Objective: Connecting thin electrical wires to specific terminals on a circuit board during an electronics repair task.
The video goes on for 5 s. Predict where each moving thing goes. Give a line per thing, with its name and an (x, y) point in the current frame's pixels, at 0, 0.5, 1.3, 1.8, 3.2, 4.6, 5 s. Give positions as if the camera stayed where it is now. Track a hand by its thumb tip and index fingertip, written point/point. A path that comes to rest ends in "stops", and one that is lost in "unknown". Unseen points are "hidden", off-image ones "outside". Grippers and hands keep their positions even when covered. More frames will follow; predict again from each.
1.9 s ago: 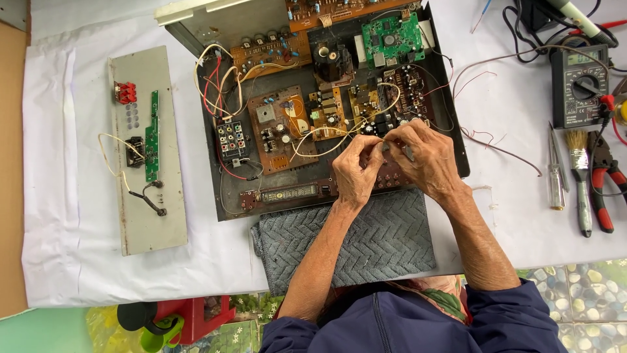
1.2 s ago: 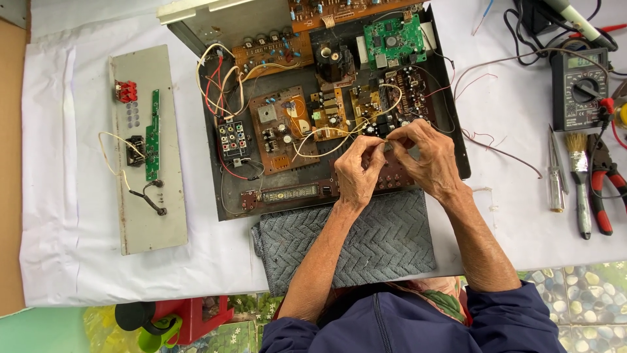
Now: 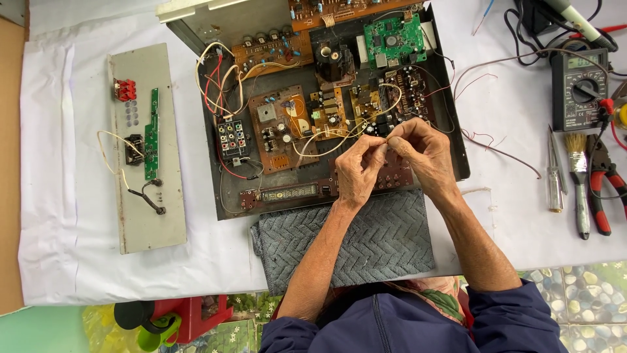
left hand: (387, 142)/(388, 145) (381, 141)/(384, 145) (387, 141)/(388, 145) (386, 143)/(387, 145) (385, 141)/(385, 146) (377, 140)/(378, 141) (372, 139)/(373, 139)
right hand: (387, 139)/(389, 137) (399, 131)/(399, 130) (390, 136)/(395, 135) (392, 134)/(394, 132) (388, 139)/(390, 139) (403, 125)/(402, 126) (396, 132)/(396, 136)

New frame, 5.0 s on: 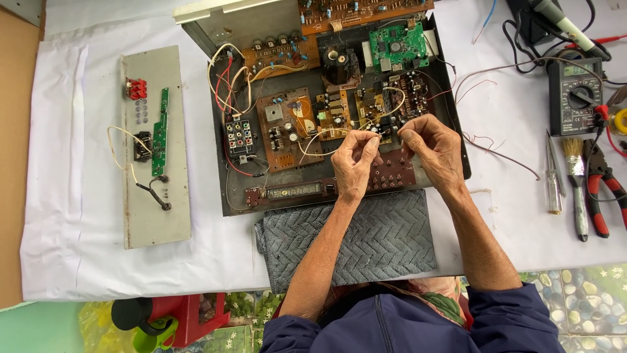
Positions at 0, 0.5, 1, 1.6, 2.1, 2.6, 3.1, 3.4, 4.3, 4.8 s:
left hand: (377, 138)/(378, 138) (373, 136)/(375, 136) (376, 137)/(378, 140) (368, 135)/(370, 134) (361, 133)/(362, 132) (356, 133)/(358, 131) (363, 134)/(363, 133) (374, 135)/(375, 136) (382, 137)/(383, 138) (382, 139)/(384, 140)
right hand: (400, 132)/(400, 135) (382, 158)/(382, 164) (400, 137)/(398, 143) (408, 127)/(407, 132) (405, 129)/(404, 134) (400, 131)/(400, 137) (396, 134)/(396, 136) stops

